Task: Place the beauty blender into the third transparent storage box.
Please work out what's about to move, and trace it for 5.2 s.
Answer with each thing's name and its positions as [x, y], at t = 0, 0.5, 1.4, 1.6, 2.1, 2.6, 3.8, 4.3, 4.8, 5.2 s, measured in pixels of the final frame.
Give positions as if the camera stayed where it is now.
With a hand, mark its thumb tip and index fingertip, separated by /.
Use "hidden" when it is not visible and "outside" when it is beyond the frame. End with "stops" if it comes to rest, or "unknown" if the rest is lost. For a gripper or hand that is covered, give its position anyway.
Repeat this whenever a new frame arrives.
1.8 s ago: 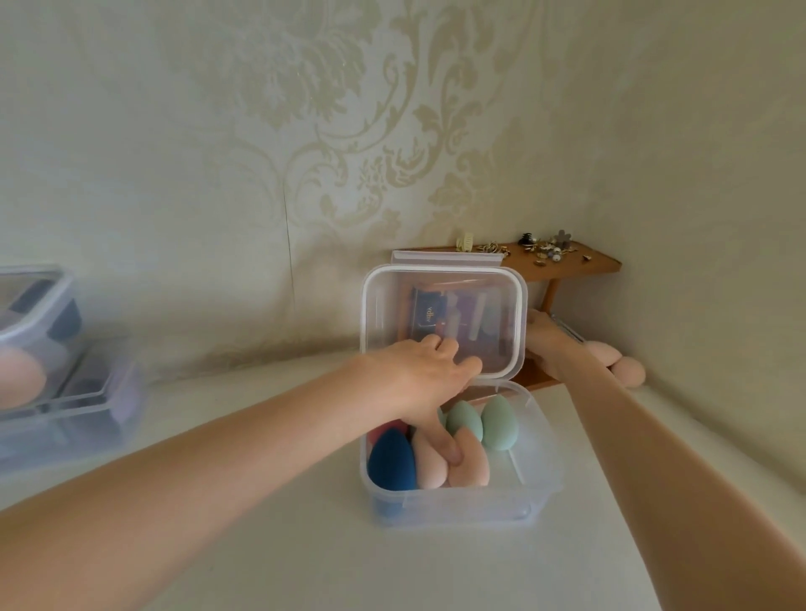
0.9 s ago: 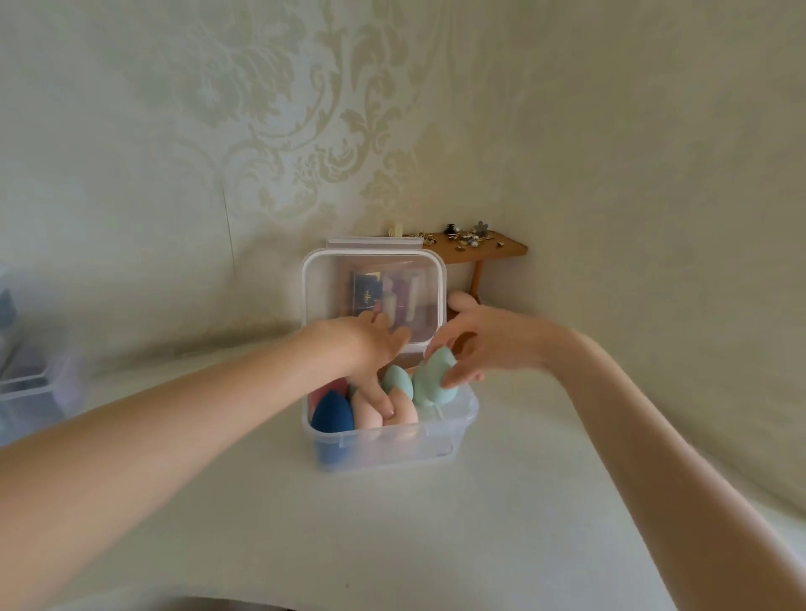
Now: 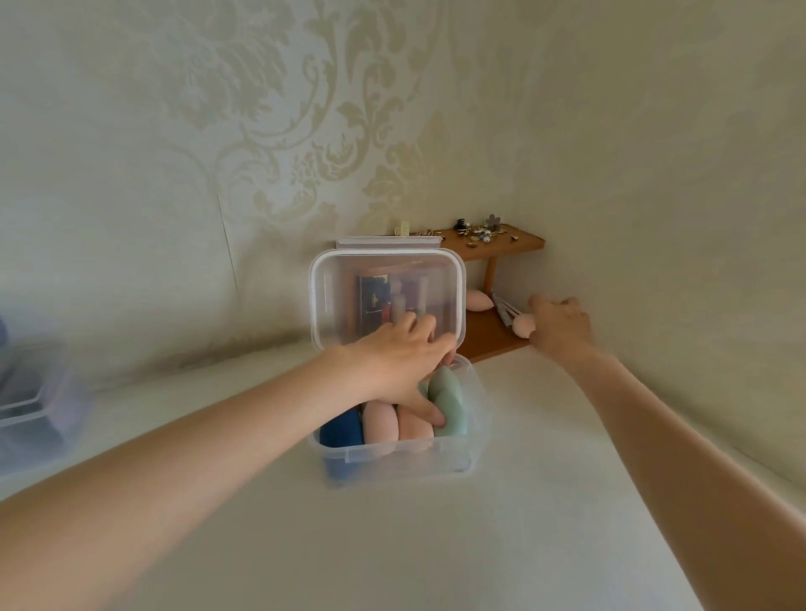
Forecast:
peach beauty blender: [525, 325] [502, 250] [345, 436] [343, 455] [342, 452] stops
peach beauty blender: [477, 300] [477, 300] [477, 300] [477, 300] [477, 300] [472, 298] [380, 426] [376, 445] stops
peach beauty blender: [551, 340] [551, 340] [551, 340] [551, 340] [551, 340] [551, 340] [551, 340] [551, 340] [546, 333] [436, 350]
dark blue beauty blender: [340, 432] [340, 432] [329, 417] [329, 420] [335, 414] stops
left hand: [450, 416]/[447, 356] [443, 390]/[434, 351] [350, 392]/[325, 400] [340, 404]/[333, 395] [354, 379]/[358, 360] [387, 377]/[389, 373] [372, 399]/[363, 407] [373, 395]/[385, 382] [401, 407]/[414, 398] [414, 415]/[397, 419]
right hand: [541, 330]/[535, 311] [506, 259]/[516, 243] [347, 433]/[343, 432] [332, 424]/[355, 426] [342, 430]/[358, 429] [488, 304]/[472, 302] [369, 406]/[370, 402] [375, 399]/[382, 412] [562, 342]/[549, 334] [439, 366]/[419, 352]

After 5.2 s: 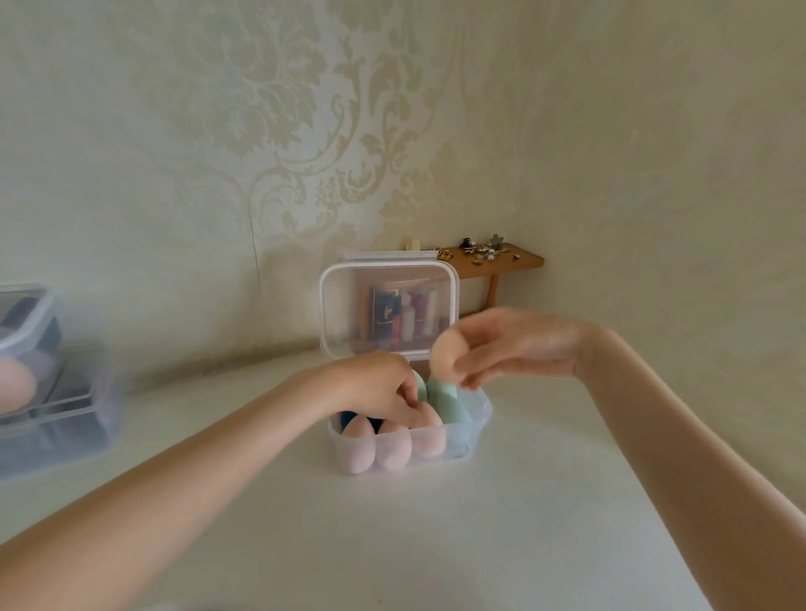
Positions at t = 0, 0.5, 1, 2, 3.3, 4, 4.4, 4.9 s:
clear plastic storage box with hinged lid: [403, 413] [403, 413] [403, 413] [403, 413] [401, 410] [388, 420] [100, 235] outside
mint green beauty blender: [456, 420] [456, 420] [456, 420] [456, 420] [456, 420] hidden hidden outside
peach beauty blender: [358, 445] [358, 445] [358, 445] [358, 445] [358, 445] [345, 456] [132, 415] outside
peach beauty blender: [393, 445] [393, 445] [393, 445] [393, 445] [393, 445] [379, 448] [94, 283] outside
peach beauty blender: [450, 357] [419, 404] [414, 413] [421, 415] [423, 408] [414, 409] hidden hidden
dark blue beauty blender: [356, 420] [356, 420] [356, 420] [356, 420] [356, 420] [188, 317] [35, 224] hidden
peach beauty blender: hidden [395, 405] [392, 409] [392, 409] [389, 408] [384, 404] [98, 219] hidden
left hand: [427, 417]/[411, 421] [403, 416]/[379, 419] [408, 417]/[391, 422] [406, 426]/[404, 414] [361, 307]/[375, 294] [375, 433]/[362, 405] [55, 287]/[11, 244] outside
right hand: [452, 371]/[434, 358] [421, 420]/[397, 408] [418, 431]/[407, 430] [425, 414]/[432, 418] [441, 314]/[440, 299] [415, 438]/[419, 392] [155, 260]/[157, 212] outside

